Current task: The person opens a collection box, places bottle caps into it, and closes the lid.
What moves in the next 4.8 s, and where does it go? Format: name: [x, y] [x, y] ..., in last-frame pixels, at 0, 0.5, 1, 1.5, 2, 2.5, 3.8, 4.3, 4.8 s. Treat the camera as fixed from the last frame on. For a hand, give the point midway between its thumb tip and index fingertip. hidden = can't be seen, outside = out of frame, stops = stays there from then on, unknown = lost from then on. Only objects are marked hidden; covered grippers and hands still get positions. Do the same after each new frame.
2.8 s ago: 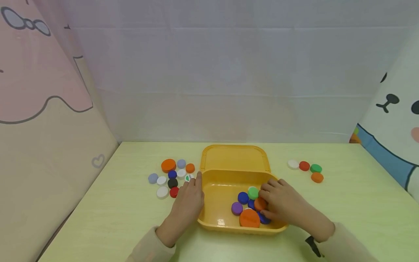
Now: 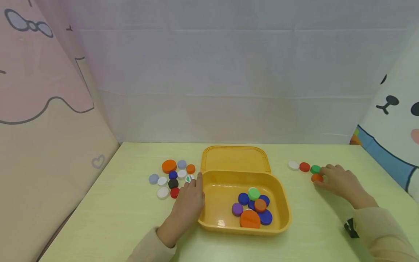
small orange bottle cap: [317, 178] [311, 173] [287, 168] [261, 174] [241, 187] [236, 195] [229, 186] stops
right hand: [317, 182] [311, 177] [288, 172] [262, 178] [242, 190] [236, 196] [266, 173] [285, 164] [293, 163]

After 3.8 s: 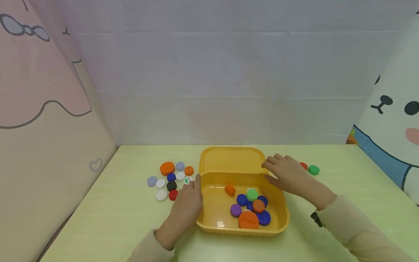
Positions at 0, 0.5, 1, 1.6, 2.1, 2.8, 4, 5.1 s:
white bottle cap: [291, 166] [291, 166] [291, 166] [291, 165] [292, 164] [281, 163] [239, 193] [233, 196]
right hand: [264, 174] [283, 164] [291, 163] [291, 167] [292, 167] [282, 165] [239, 195] [238, 199]

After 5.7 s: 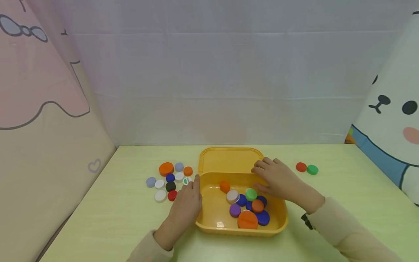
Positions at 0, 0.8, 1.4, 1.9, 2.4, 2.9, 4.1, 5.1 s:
red bottle cap: [301, 167] [301, 167] [301, 167] [301, 167] [300, 166] [291, 162] [247, 183] [240, 189]
right hand: [253, 180] [290, 165] [300, 167] [301, 169] [300, 169] [294, 166] [248, 186] [243, 191]

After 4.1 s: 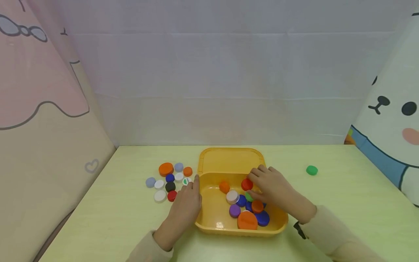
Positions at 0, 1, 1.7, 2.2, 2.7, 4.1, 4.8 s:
red bottle cap: [247, 184] [240, 190] stops
dark green bottle cap: [312, 170] [312, 170] [312, 170] [312, 170] [312, 170] [312, 170] [301, 167]
right hand: [248, 187] [243, 191] [251, 181] [272, 169] [298, 166] [312, 172] [302, 169]

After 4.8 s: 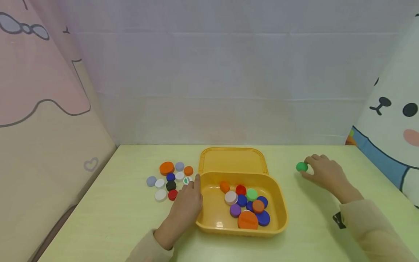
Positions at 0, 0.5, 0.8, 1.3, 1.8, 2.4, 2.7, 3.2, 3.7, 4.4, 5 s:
dark green bottle cap: [302, 167] [282, 171] [272, 177] [265, 187] [263, 191] stops
right hand: [303, 169] [284, 174] [274, 179] [264, 190] [264, 193] [263, 184] [272, 182] [276, 187] stops

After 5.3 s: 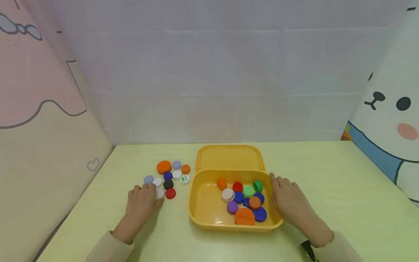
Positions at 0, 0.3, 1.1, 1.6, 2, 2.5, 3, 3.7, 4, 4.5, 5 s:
white bottle cap: [159, 193] [157, 194] [185, 179] [217, 192] [218, 202] stops
left hand: [157, 197] [155, 197] [184, 183] [214, 194] [215, 200] [217, 204] [199, 186] [169, 190] [169, 194] stops

